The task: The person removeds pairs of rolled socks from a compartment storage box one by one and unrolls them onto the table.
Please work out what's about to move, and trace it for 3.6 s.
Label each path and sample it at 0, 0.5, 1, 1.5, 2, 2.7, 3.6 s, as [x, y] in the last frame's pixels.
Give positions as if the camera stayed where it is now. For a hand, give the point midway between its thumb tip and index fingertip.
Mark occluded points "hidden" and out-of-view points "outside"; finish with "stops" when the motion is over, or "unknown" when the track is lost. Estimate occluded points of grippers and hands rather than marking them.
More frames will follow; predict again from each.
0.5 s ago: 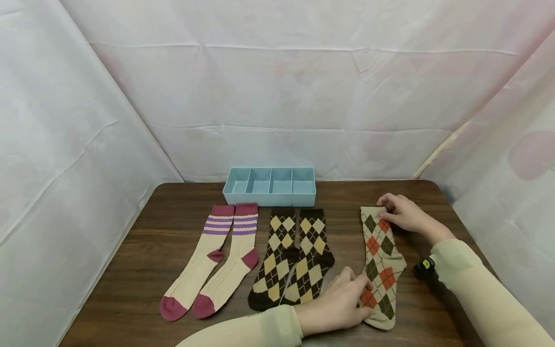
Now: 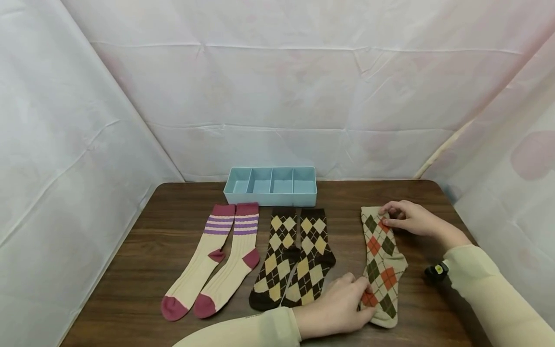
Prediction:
beige argyle sock with orange and green diamonds: [382, 263] [383, 265] [388, 266] [387, 265] [379, 257] [352, 256] [350, 261]
left hand: [375, 306] [377, 311] [379, 310] [380, 310] [364, 301] [332, 295] [332, 304]
right hand: [382, 219] [383, 221] [387, 222] [389, 221] [383, 207] [361, 213] [356, 220]

